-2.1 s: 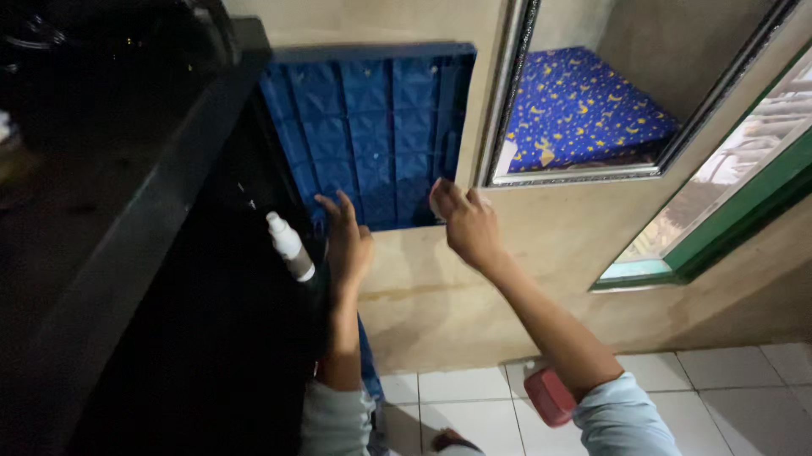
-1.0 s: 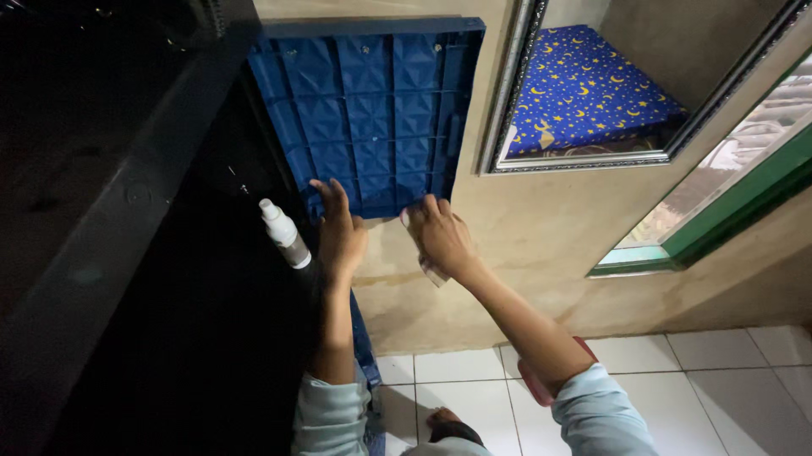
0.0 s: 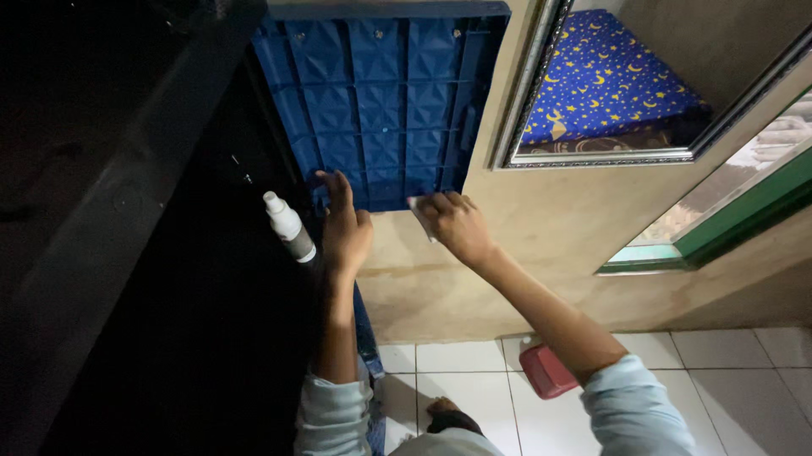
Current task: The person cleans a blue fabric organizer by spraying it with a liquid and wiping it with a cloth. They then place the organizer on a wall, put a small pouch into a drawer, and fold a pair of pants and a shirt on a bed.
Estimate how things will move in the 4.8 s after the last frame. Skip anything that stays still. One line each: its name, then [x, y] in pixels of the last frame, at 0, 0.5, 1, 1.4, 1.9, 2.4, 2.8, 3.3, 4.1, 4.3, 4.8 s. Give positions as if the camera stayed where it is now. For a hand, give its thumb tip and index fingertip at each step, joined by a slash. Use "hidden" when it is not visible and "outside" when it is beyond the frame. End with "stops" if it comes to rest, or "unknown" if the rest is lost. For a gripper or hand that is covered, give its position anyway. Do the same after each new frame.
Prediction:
striped cleaning cloth: [422, 217] [431, 219] [395, 225] [396, 237] [393, 231] [394, 223] [395, 216] [402, 218] [366, 223] [383, 231] [349, 222]
left hand: [358, 208]/[335, 170] [356, 208]/[334, 171] [354, 206]/[333, 166] [355, 209]/[332, 169] [352, 207]/[333, 165] [352, 208]/[334, 166] [350, 207]/[333, 166] [340, 205]/[330, 163] [333, 236]/[321, 197] [334, 239]/[321, 200] [333, 244]/[314, 201]
right hand: [427, 212]/[419, 202] [426, 212]/[430, 206] [398, 223]/[391, 202] [395, 232]/[382, 206] [384, 207]/[392, 204] [388, 208]/[387, 202] [387, 204]/[397, 202] [400, 207]/[400, 199] [347, 203]/[347, 193] [358, 200]/[363, 192] [335, 201]/[345, 198]

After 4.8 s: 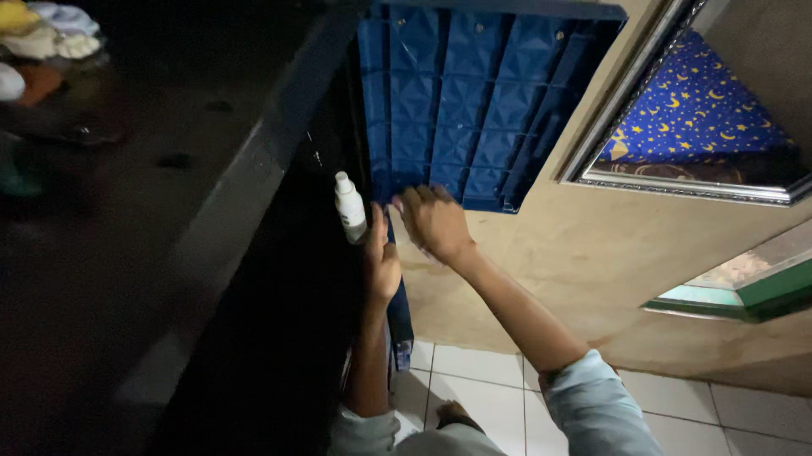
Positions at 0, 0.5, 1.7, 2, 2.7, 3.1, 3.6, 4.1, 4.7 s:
striped cleaning cloth: [410, 228] [411, 237] [506, 261] [511, 265] [512, 252] [514, 261] [515, 248] [523, 276] [545, 224]
left hand: [389, 248]/[377, 203] [388, 243]/[378, 204] [440, 256]/[442, 217] stops
right hand: [399, 206]/[408, 204] [394, 202]/[406, 200] [505, 238]/[499, 213] [500, 226]/[499, 219] [503, 225]/[497, 215] [507, 222]/[499, 216] [522, 233]/[516, 207] [521, 249]/[519, 238] [519, 223]/[517, 211]

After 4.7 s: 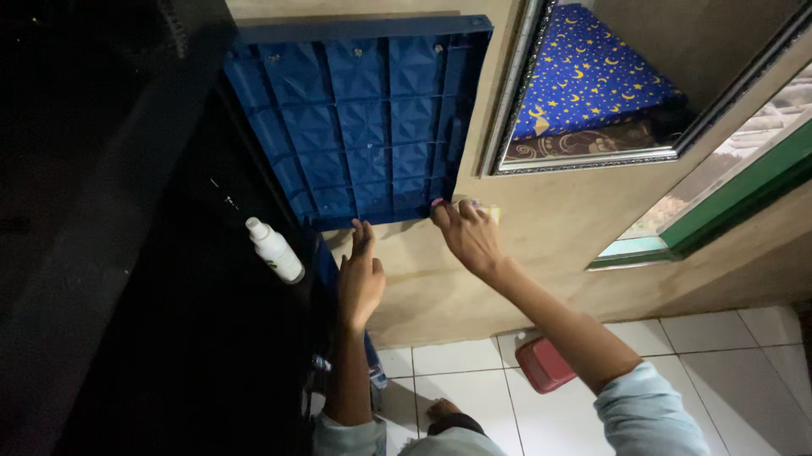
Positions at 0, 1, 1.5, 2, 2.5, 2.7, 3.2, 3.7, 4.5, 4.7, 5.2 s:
striped cleaning cloth: [464, 215] [455, 237] [446, 253] [342, 314] [306, 365] [307, 398] outside outside outside outside outside
white spray bottle: [275, 252] [275, 252] [275, 252] [275, 252] [251, 268] [242, 302] outside outside outside outside outside
left hand: [371, 260]/[365, 223] [368, 260]/[361, 225] [367, 261]/[360, 225] [334, 296]/[301, 263] [261, 341]/[220, 342] [258, 376]/[219, 377] outside outside outside outside outside
right hand: [441, 219]/[437, 207] [444, 217]/[435, 206] [426, 244]/[412, 234] [347, 288]/[323, 272] [261, 289]/[247, 236] [252, 323]/[234, 282] outside outside outside outside outside

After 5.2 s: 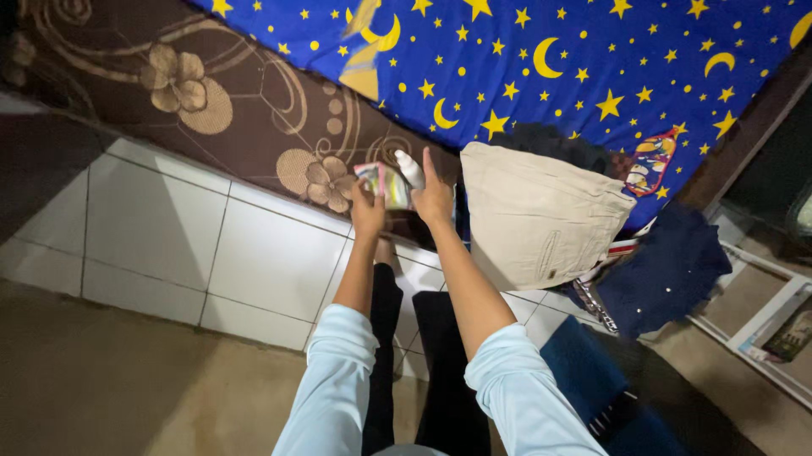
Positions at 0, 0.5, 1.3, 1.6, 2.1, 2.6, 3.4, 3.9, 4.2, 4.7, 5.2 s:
striped cleaning cloth: [386, 186] [371, 180] [371, 180] [371, 180] [371, 180] [371, 180] hidden hidden hidden hidden hidden
white spray bottle: [411, 171] [390, 161] [390, 161] [390, 161] [390, 161] [390, 161] hidden hidden hidden hidden hidden
patterned pouch with red zipper: [650, 163] [650, 163] [611, 143] [604, 149] [636, 181] [798, 347] outside hidden outside outside outside
brown wallet: [617, 166] [617, 166] [595, 148] [605, 153] [687, 198] [725, 355] outside hidden outside outside hidden
left hand: [377, 192]/[357, 177] [406, 232]/[406, 223] [498, 160]/[493, 135] [498, 152]/[493, 148] [535, 197]/[513, 173] [510, 264]/[505, 249] [626, 452]/[636, 419] outside outside outside outside
right hand: [418, 197]/[427, 154] [437, 232]/[438, 207] [529, 173]/[559, 157] [536, 174]/[555, 164] [561, 189]/[574, 187] [636, 283]/[638, 266] outside outside outside outside outside

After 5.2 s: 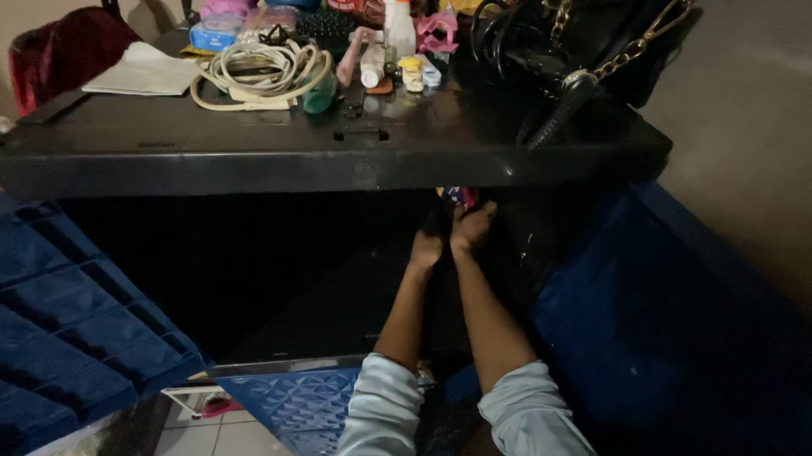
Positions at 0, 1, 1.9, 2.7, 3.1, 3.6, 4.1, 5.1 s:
patterned pouch with red zipper: [457, 198] [431, 204] hidden [442, 203] [430, 209] hidden hidden [442, 200]
left hand: [442, 228]/[445, 206] [436, 215]/[441, 208] [442, 205]/[442, 196] [405, 229]/[414, 221] [404, 226]/[412, 222] [423, 211]/[422, 196] [427, 217]/[426, 211] [408, 209]/[402, 207]
right hand: [459, 199]/[490, 194] [451, 191]/[457, 192] [445, 206]/[444, 189] [441, 226]/[439, 210] [452, 214]/[450, 209] [460, 185]/[464, 175] [458, 181]/[461, 152] [446, 196]/[453, 176]

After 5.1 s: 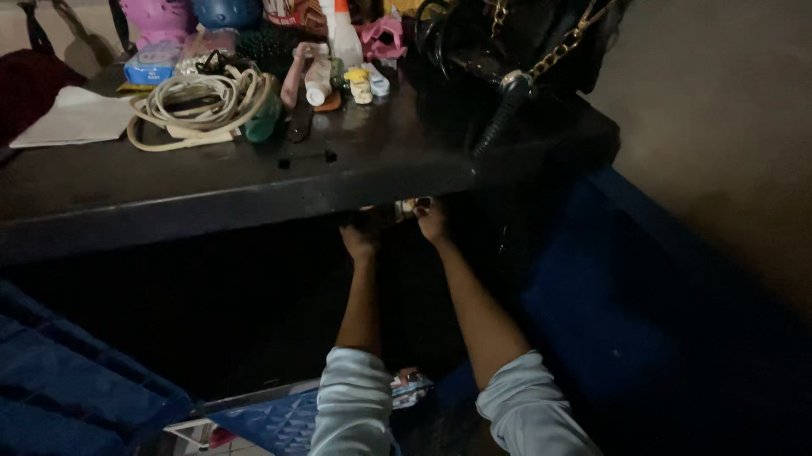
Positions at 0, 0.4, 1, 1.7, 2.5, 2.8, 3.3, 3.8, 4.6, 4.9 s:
left hand: [376, 215]/[369, 214] [335, 217]/[336, 213] [361, 200]/[351, 193] [400, 193]/[390, 184] [404, 192]/[394, 182] [405, 192]/[396, 181] [400, 201]/[391, 188] [269, 353]/[242, 325] outside outside
right hand: [411, 198]/[416, 177] [415, 192]/[417, 173] [417, 187]/[419, 170] [419, 185]/[421, 172] [417, 183]/[421, 172] [417, 185]/[421, 175] [414, 191]/[419, 181] [290, 330]/[272, 307] outside outside

